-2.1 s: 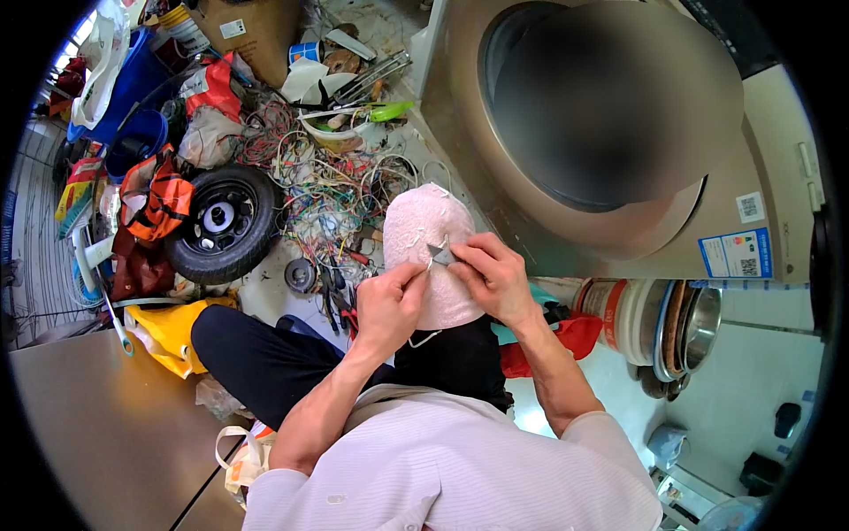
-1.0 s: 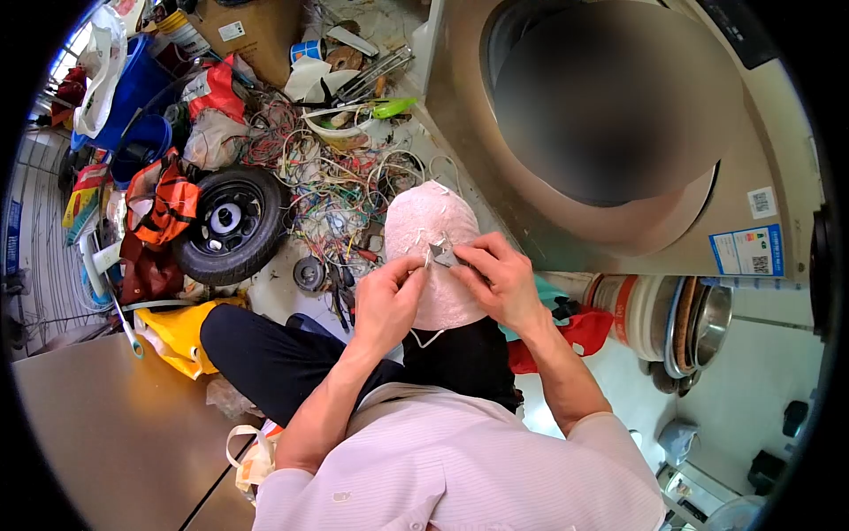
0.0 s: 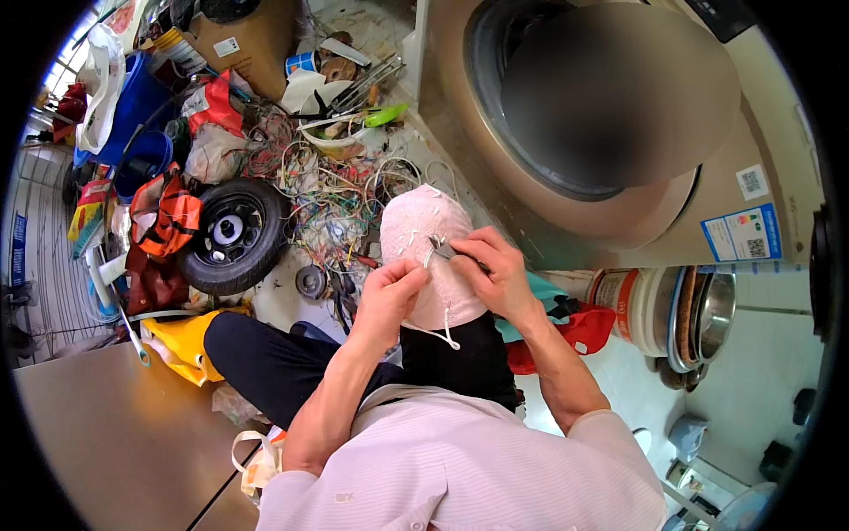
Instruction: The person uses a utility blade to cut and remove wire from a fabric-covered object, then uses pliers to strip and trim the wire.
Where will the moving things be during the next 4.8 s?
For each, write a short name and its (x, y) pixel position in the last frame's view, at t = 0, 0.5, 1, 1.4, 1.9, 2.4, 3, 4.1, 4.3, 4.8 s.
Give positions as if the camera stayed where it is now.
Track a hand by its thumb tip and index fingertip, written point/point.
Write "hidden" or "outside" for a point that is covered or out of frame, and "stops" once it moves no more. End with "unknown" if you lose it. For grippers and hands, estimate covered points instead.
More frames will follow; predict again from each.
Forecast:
metal utility knife: (451, 252) (477, 239) (427, 244) (395, 250) (380, 252) (405, 249) (413, 266) (425, 229) (445, 213) (453, 210)
white wire: (427, 272) (439, 262) (388, 260) (363, 271) (351, 273) (361, 273) (355, 280) (403, 263) (413, 239) (425, 204)
left hand: (426, 270)/(426, 282) (429, 276)/(431, 284) (371, 275)/(381, 274) (349, 286)/(350, 281) (343, 288)/(353, 292) (332, 292)/(343, 288) (305, 297)/(299, 290) (414, 301)/(414, 303) (410, 289)/(403, 282) (399, 269)/(388, 245)
right hand: (459, 263)/(458, 245) (457, 250)/(458, 237) (402, 245)/(407, 255) (375, 253)/(381, 265) (362, 256)/(369, 270) (386, 252)/(391, 260) (387, 267)/(390, 274) (392, 233)/(393, 240) (416, 209)/(415, 218) (420, 208)/(424, 210)

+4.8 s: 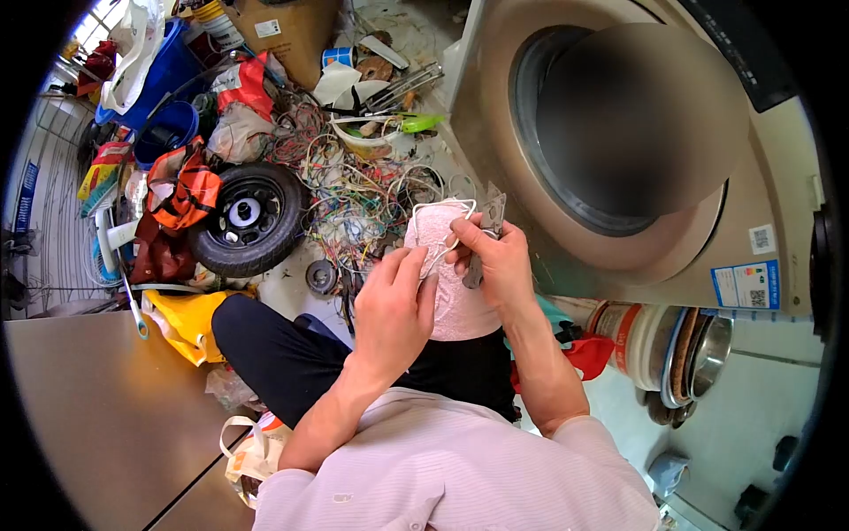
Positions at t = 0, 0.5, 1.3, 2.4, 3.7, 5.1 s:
metal utility knife: (488, 228) (496, 213) (492, 199) (457, 256) (463, 254) (457, 266)
left hand: (431, 278)/(424, 254) (445, 273)/(444, 274) (429, 260)/(432, 269) (437, 258)/(438, 270) (433, 272)/(435, 273) (430, 292)/(431, 290)
right hand: (458, 222)/(460, 224) (468, 213)/(468, 216) (479, 209)/(489, 199) (464, 271)/(461, 249) (467, 268)/(468, 245) (462, 280)/(462, 256)

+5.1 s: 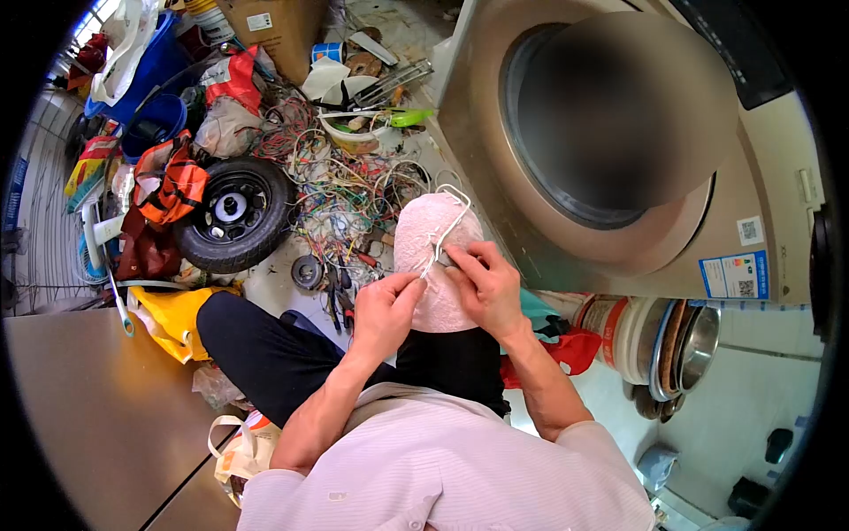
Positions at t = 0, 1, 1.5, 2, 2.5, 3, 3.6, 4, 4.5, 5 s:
metal utility knife: (447, 258) (446, 251) (476, 236) (458, 238) (456, 240) (460, 250) stops
white wire: (454, 223) (456, 221) (444, 244) (449, 233) (467, 224) (471, 225) (470, 222) (462, 230) (451, 241) (444, 255)
left hand: (420, 283)/(421, 282) (421, 274)/(423, 274) (414, 300)/(415, 304) (423, 278)/(421, 273) (429, 268)/(420, 264) (440, 261)/(434, 261) (436, 267)/(432, 269) (429, 278)/(431, 282) (417, 295)/(414, 297) (408, 315)/(407, 318)
right hand: (452, 272)/(452, 247) (452, 267)/(451, 244) (477, 248)/(481, 227) (464, 251)/(465, 228) (460, 255)/(463, 232) (462, 265)/(470, 246) (458, 261)/(465, 244) (457, 267)/(463, 248) stops

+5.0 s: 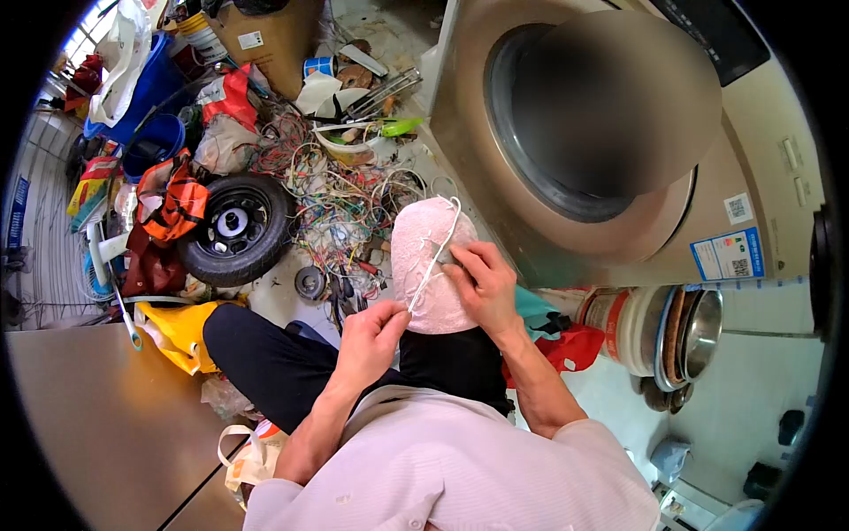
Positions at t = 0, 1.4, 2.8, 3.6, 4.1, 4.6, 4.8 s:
metal utility knife: (448, 255) (512, 249) (492, 267) (482, 215) (448, 267) (459, 257) (436, 248)
white wire: (436, 256) (440, 271) (434, 278) (438, 232) (444, 232) (452, 229) (453, 216)
left hand: (405, 316)/(404, 319) (397, 317)/(400, 313) (395, 285)/(395, 279) (417, 257)/(421, 265) (422, 263)/(426, 262) (428, 262)/(429, 262) (430, 255)/(428, 259)
right hand: (448, 269)/(455, 249) (485, 257)/(486, 260) (475, 279)/(474, 277) (470, 219)/(479, 202) (453, 261)/(465, 250) (470, 243)/(482, 239) (446, 238)/(456, 239)

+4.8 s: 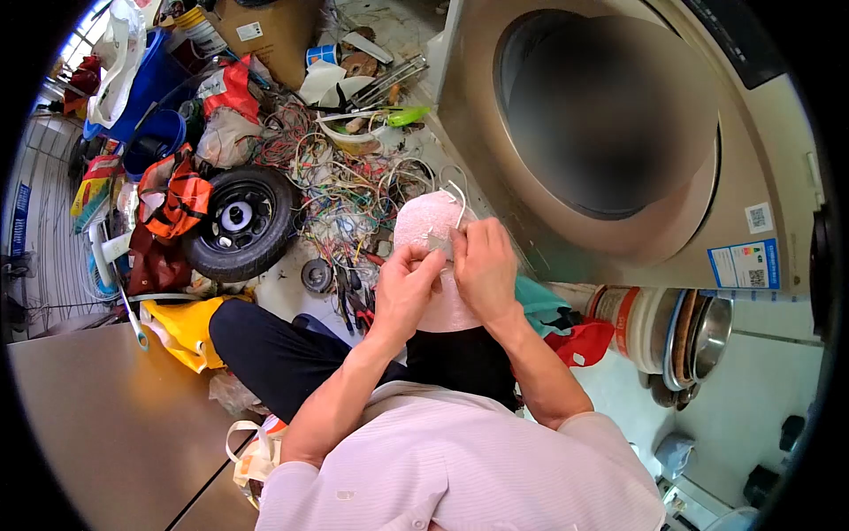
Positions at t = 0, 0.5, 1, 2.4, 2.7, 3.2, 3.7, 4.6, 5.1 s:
metal utility knife: (444, 246) (476, 235) (450, 255) (460, 251) (456, 251) (450, 257) (451, 257) (448, 265) (447, 268)
white wire: (462, 212) (457, 226) (456, 219) (450, 239) (448, 240) (458, 228) (448, 247) (449, 234) (451, 233)
left hand: (437, 254)/(436, 258) (437, 257)/(437, 261) (435, 257)/(437, 256) (419, 291)/(419, 291) (416, 292)/(420, 291) (436, 274)/(434, 268) (423, 291)/(427, 289) (432, 270)/(434, 275) (431, 267)/(431, 275)
right hand: (454, 235)/(465, 236) (474, 253)/(478, 232) (459, 269)/(461, 249) (463, 264)/(469, 244) (462, 265)/(467, 247) (458, 270)/(462, 250) (457, 270)/(462, 250) (458, 276)/(457, 255) (458, 279)/(458, 259)

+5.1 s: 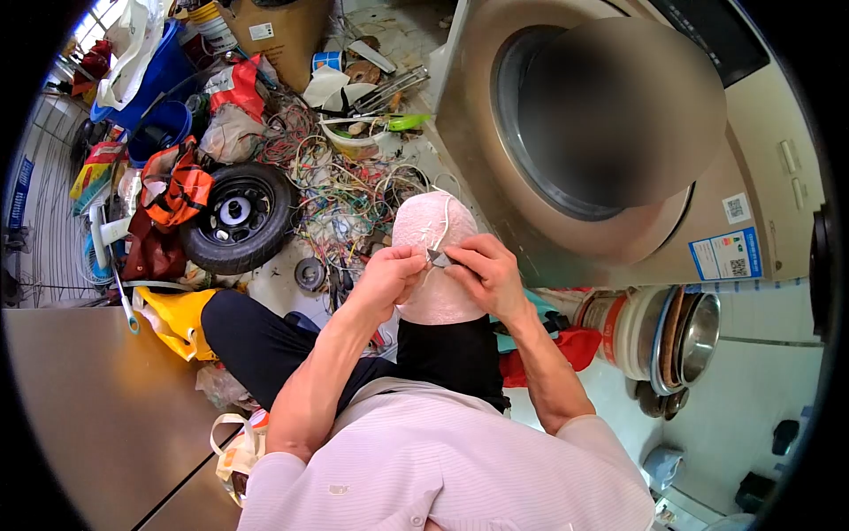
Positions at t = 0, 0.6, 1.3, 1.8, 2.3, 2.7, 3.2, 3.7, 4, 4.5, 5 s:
metal utility knife: (440, 259) (440, 257) (442, 258) (447, 252) (446, 252) (463, 238) (489, 240) (460, 226) (448, 239) (441, 243) (443, 246)
white wire: (446, 227) (446, 226) (442, 225) (449, 223) (443, 229) (447, 269) (455, 254) (442, 231) (443, 223) (442, 225) (436, 238)
left hand: (425, 259)/(425, 266) (426, 256)/(422, 263) (425, 270)/(426, 278) (430, 265)/(428, 263) (424, 277)/(422, 275) (424, 309)/(428, 312) (431, 277)/(442, 270) (426, 254)/(429, 257) (429, 257)/(432, 265) (425, 258)/(422, 265) (417, 275)/(417, 277)
right hand: (451, 271)/(451, 251) (449, 270)/(450, 249) (450, 270)/(452, 250) (457, 264)/(459, 245) (454, 265)/(456, 247) (465, 257)/(470, 238) (487, 248)/(489, 229) (467, 241)/(467, 225) (452, 252)/(456, 233) (449, 255)/(449, 235) (447, 259)/(450, 240)

